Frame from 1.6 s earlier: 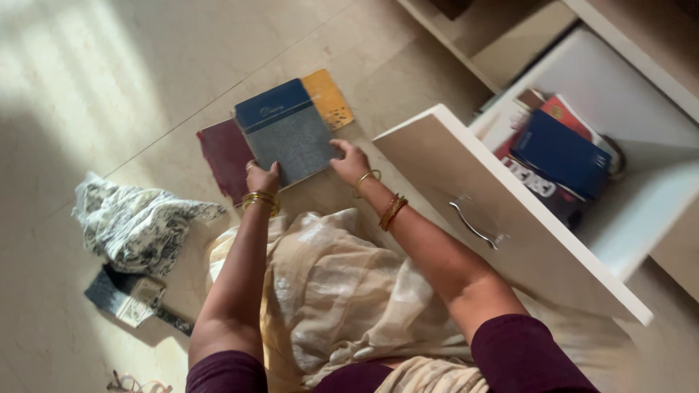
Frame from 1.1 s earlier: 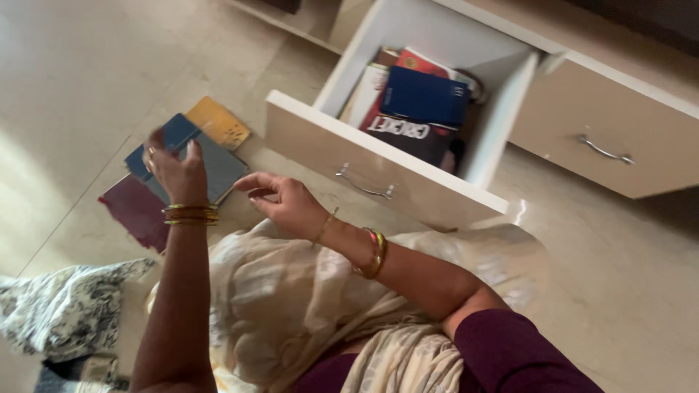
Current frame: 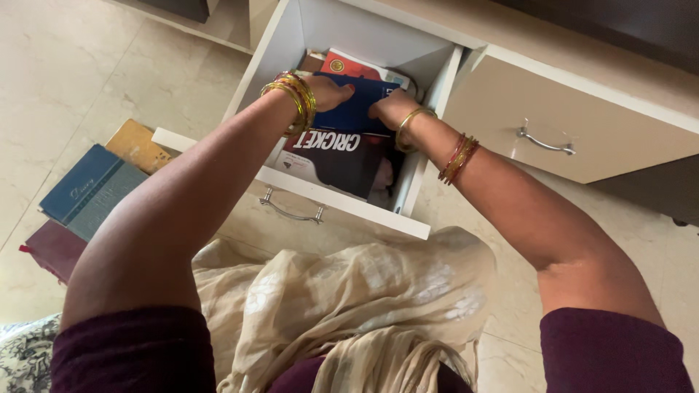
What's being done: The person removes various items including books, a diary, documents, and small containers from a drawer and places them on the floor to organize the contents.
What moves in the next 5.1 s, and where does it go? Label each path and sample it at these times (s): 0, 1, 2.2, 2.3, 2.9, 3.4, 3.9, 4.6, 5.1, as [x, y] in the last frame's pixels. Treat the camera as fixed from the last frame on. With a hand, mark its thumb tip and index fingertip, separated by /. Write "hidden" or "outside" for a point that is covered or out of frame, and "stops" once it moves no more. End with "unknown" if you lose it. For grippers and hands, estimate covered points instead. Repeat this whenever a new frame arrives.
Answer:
navy blue LTI notebook: [354, 105] [346, 56] [81, 201] [103, 208] [149, 205] [146, 204] [108, 201] stops
red and black Cricket notebook: [339, 147] [339, 147] [339, 147] [339, 147] [339, 147] [339, 147] [339, 147] [339, 147] [348, 111]
left hand: [353, 88]/[332, 94] [296, 60]/[296, 66] [72, 233]/[77, 225] [99, 235]/[101, 229] [156, 231]/[148, 225] [150, 225]/[144, 216] [130, 159]/[129, 142] [327, 110]/[319, 110] [336, 125]/[316, 131]
right hand: [365, 112]/[363, 108] [398, 35]/[400, 20] [148, 219]/[132, 188] [162, 224]/[150, 194] [181, 217]/[181, 195] [180, 213]/[173, 190] [181, 229]/[156, 203] [370, 126]/[371, 118] [365, 137]/[374, 118]

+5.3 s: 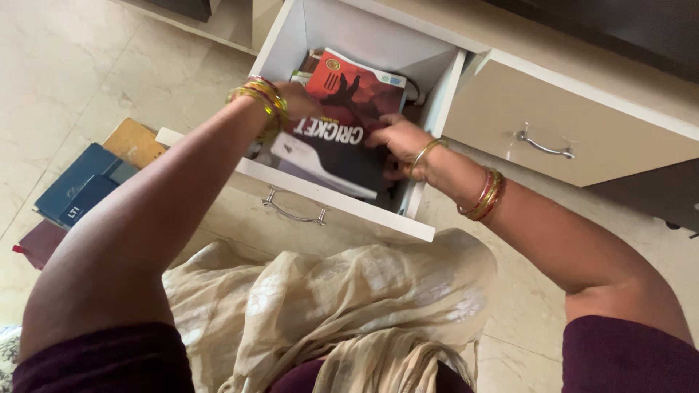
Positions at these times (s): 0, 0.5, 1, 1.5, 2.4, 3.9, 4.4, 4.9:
red and black Cricket notebook: [341, 120] [322, 68] [179, 105] [21, 210] [114, 212] [35, 199] stops
white wedding invitation with green emblem: hidden [317, 134] [317, 134] [317, 134] [317, 134] [317, 134] [327, 138] [332, 135]
left hand: [302, 127]/[309, 127] [271, 66]/[285, 66] [88, 63]/[93, 77] outside [114, 243]/[97, 235] [238, 118]/[240, 86] [324, 103]/[304, 108] [322, 116]/[308, 113]
right hand: [369, 143]/[374, 122] [403, 83]/[399, 64] [278, 135]/[266, 75] [110, 242]/[90, 133] [175, 226]/[178, 205] [324, 187]/[310, 149] [358, 159]/[362, 144] [358, 161]/[361, 144]

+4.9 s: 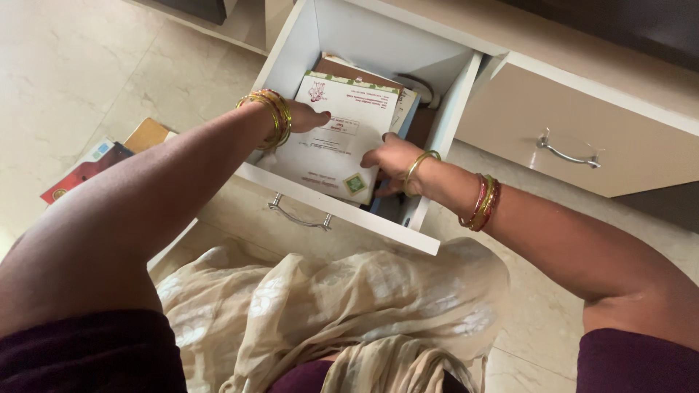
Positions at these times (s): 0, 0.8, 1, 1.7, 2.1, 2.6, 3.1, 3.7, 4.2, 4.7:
white wedding invitation with green emblem: [336, 135] [322, 63] [276, 84] [30, 245] [113, 229] [125, 209] [129, 247] stops
tan booklet and brown book bundle: [355, 72] [355, 72] [355, 72] [355, 72] [355, 72] [355, 72] [355, 72] [355, 72] [314, 139] [328, 136]
left hand: [327, 115]/[314, 113] [258, 69]/[256, 53] [206, 75]/[201, 53] [13, 294]/outside [101, 266]/[74, 263] [133, 245]/[104, 237] [113, 211]/[84, 195] [294, 141]/[301, 128] [316, 144]/[303, 134] [316, 121]/[307, 117]
right hand: [362, 163]/[367, 145] [383, 80]/[380, 70] [353, 110]/[370, 50] [144, 240]/[132, 218] [188, 227]/[182, 206] [186, 226]/[186, 198] [198, 301]/[180, 273] [352, 163]/[344, 152] [338, 172]/[335, 159] [344, 170]/[343, 156]

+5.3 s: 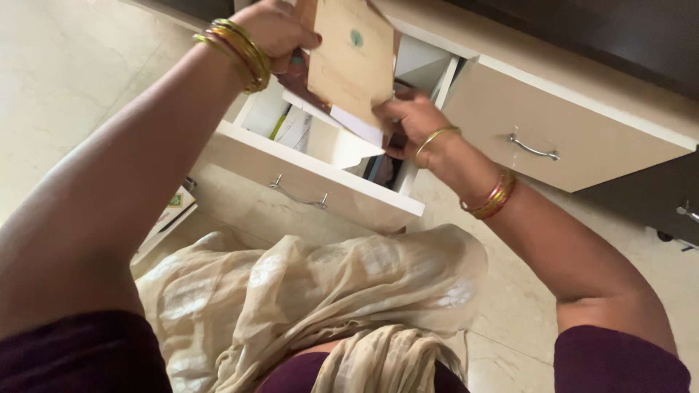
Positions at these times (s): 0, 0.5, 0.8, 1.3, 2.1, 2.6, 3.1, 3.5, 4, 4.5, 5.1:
tan booklet and brown book bundle: [349, 60] [248, 62] [122, 117] [86, 195] [122, 197] [110, 159] stops
white papers with printed table: hidden [332, 120] [332, 120] [332, 120] [332, 120] [332, 120] [332, 120] [333, 122] [334, 124] [342, 116] [339, 94]
left hand: [320, 38]/[316, 41] [178, 41]/[171, 51] [62, 110]/[61, 116] [81, 214]/[61, 209] [125, 222]/[96, 229] [122, 131]/[117, 120] [296, 110]/[312, 93] [333, 100]/[318, 102] [320, 110]/[303, 114] [323, 115]/[305, 120] [326, 100]/[315, 115]
right hand: [377, 112]/[383, 101] [313, 73]/[335, 35] [198, 91]/[211, 63] [161, 196]/[161, 174] [179, 207]/[179, 185] [179, 185]/[162, 155] [367, 116]/[364, 101] [359, 143]/[363, 133] [352, 148]/[360, 136] [363, 131]/[378, 123] [354, 99]/[360, 90]

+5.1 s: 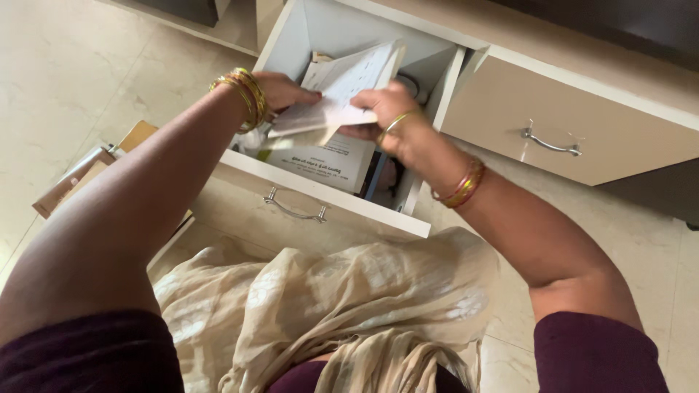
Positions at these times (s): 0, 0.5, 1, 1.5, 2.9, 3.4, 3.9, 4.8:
white papers with printed table: [336, 93] [306, 48] [88, 150] [91, 225] [74, 190] stops
white invitation cards with Telugu text: [325, 162] [325, 162] [325, 162] [325, 162] [325, 162] [325, 162] [331, 125] [340, 126]
left hand: [322, 98]/[311, 114] [283, 48]/[272, 72] [58, 149]/[30, 128] [112, 250]/[59, 250] [144, 122]/[125, 100] [309, 104]/[290, 105] [331, 105]/[311, 109] [326, 104]/[309, 111]
right hand: [354, 98]/[359, 85] [364, 43]/[354, 40] [149, 121]/[151, 92] [154, 210]/[156, 178] [253, 241]/[232, 221] [362, 129]/[360, 114] [361, 144]/[380, 122] [357, 139]/[371, 123]

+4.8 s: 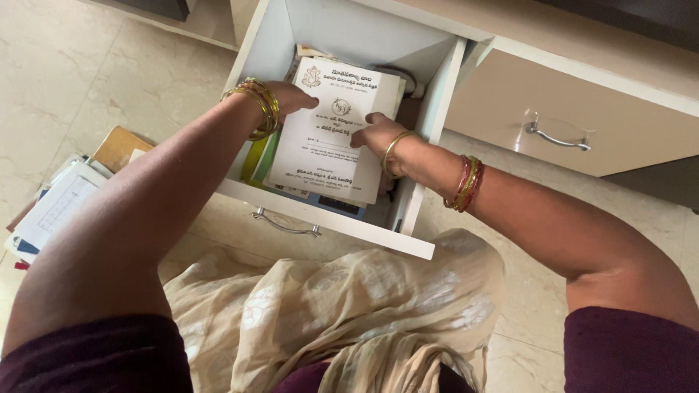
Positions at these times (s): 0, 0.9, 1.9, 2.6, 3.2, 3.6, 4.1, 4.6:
white invitation cards with Telugu text: [333, 129] [287, 59] [87, 146] [119, 221] [128, 217] [118, 217] [59, 203] [59, 203]
left hand: [317, 103]/[299, 110] [227, 20]/outside outside [79, 257]/[51, 256] [94, 255]/[63, 255] [84, 246]/[56, 244] [117, 148]/[111, 117] [295, 127]/[324, 113]
right hand: [352, 142]/[367, 121] [355, 97]/[360, 67] [103, 145]/[93, 120] [163, 231]/[167, 205] [166, 234]/[173, 208] [152, 243]/[147, 219] [222, 244]/[198, 211] [363, 143]/[365, 125]

